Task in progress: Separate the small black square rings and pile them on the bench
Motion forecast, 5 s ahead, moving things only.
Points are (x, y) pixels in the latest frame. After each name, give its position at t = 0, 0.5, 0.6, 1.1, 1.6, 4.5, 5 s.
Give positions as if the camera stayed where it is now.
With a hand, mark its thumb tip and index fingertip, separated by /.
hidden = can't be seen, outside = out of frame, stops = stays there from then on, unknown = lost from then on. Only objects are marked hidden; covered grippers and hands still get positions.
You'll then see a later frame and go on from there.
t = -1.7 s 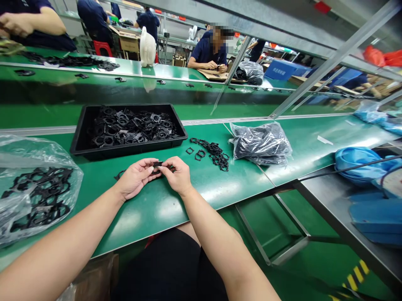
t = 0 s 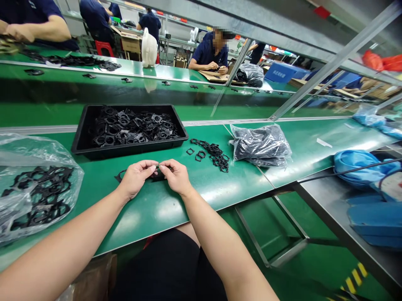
right hand: (160, 166)/(158, 167) (160, 169)/(159, 169) (157, 172)/(155, 172) (161, 165)/(161, 163) (160, 170)/(162, 168) (173, 172)/(174, 166) (172, 169)/(174, 169)

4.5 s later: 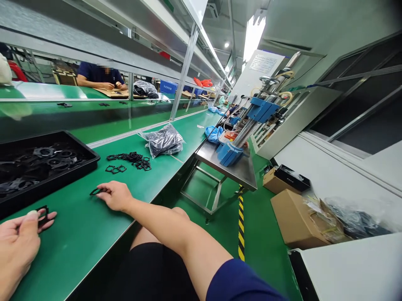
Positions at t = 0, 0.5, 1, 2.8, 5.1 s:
small black square ring: (96, 191) (96, 196) (71, 205) (58, 210) (59, 208)
right hand: (96, 195)/(94, 190) (93, 193)/(96, 192) (73, 202)/(77, 198) (54, 218)/(53, 206) (52, 210)/(48, 207)

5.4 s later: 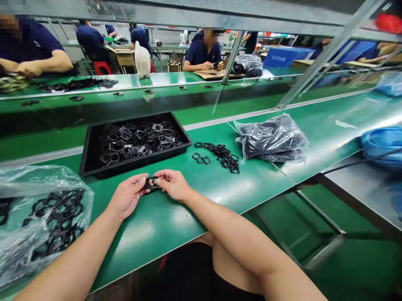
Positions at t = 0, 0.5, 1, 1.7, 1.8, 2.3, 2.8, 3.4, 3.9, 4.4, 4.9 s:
left hand: (148, 178)/(149, 175) (148, 178)/(152, 180) (147, 179)/(147, 176) (155, 186)/(156, 180) (155, 185)/(157, 179) (147, 180)/(154, 179) (149, 180)/(153, 183) (151, 183)/(156, 183) (153, 188)/(158, 183) (150, 184)/(154, 178) (151, 185)/(155, 180)
right hand: (154, 182)/(153, 178) (153, 184)/(153, 179) (152, 185)/(153, 180) (157, 177)/(159, 178) (156, 177)/(158, 178) (150, 189)/(149, 187) (152, 191)/(150, 191) (155, 184)/(151, 184) (155, 185)/(154, 187) (157, 180)/(158, 181) (155, 182)/(157, 182)

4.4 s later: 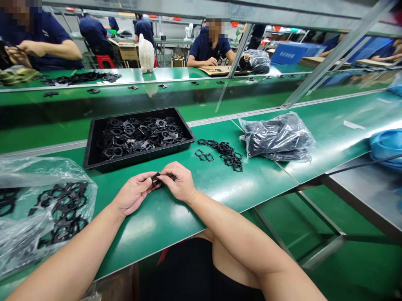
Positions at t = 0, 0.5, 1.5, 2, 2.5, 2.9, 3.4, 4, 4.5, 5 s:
black plastic frame with round hole: (155, 180) (156, 182) (150, 174) (154, 177) (156, 180) (157, 181) (147, 181) (153, 181) (157, 180) (158, 184)
right hand: (160, 175)/(161, 177) (158, 177)/(160, 177) (160, 174)/(160, 173) (159, 177)/(157, 176) (160, 176)/(160, 177) (161, 176)/(159, 177) (163, 171)/(161, 174) (162, 170)/(160, 168) (161, 173)/(162, 172) (159, 181)/(163, 178)

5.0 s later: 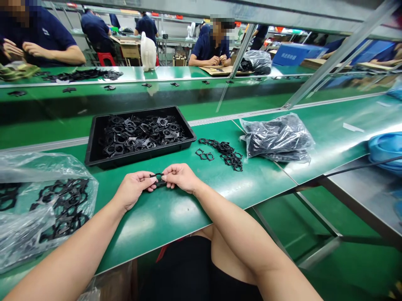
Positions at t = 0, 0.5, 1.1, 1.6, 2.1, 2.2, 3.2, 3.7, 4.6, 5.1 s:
small black square ring: (210, 156) (210, 156) (205, 158) (203, 161) (204, 161) (205, 160) (185, 173) (176, 179) stops
black plastic frame with round hole: hidden hidden hidden hidden (70, 203) (71, 201) (165, 176) (165, 179) (170, 182) (170, 182)
left hand: (158, 179)/(156, 176) (153, 172)/(153, 173) (153, 173)/(153, 173) (152, 184)/(149, 179) (80, 203)/(75, 195) (77, 203)/(72, 195) (171, 183)/(165, 169) (169, 185)/(167, 172) (171, 186)/(173, 175) (172, 187)/(173, 175)
right hand: (160, 178)/(163, 176) (163, 177)/(168, 175) (200, 158)/(203, 151) (201, 159)/(202, 158) (204, 160)/(204, 157) (204, 159)/(203, 157) (186, 170)/(186, 167) (177, 177)/(174, 173) (176, 182)/(175, 173) (178, 182)/(176, 172)

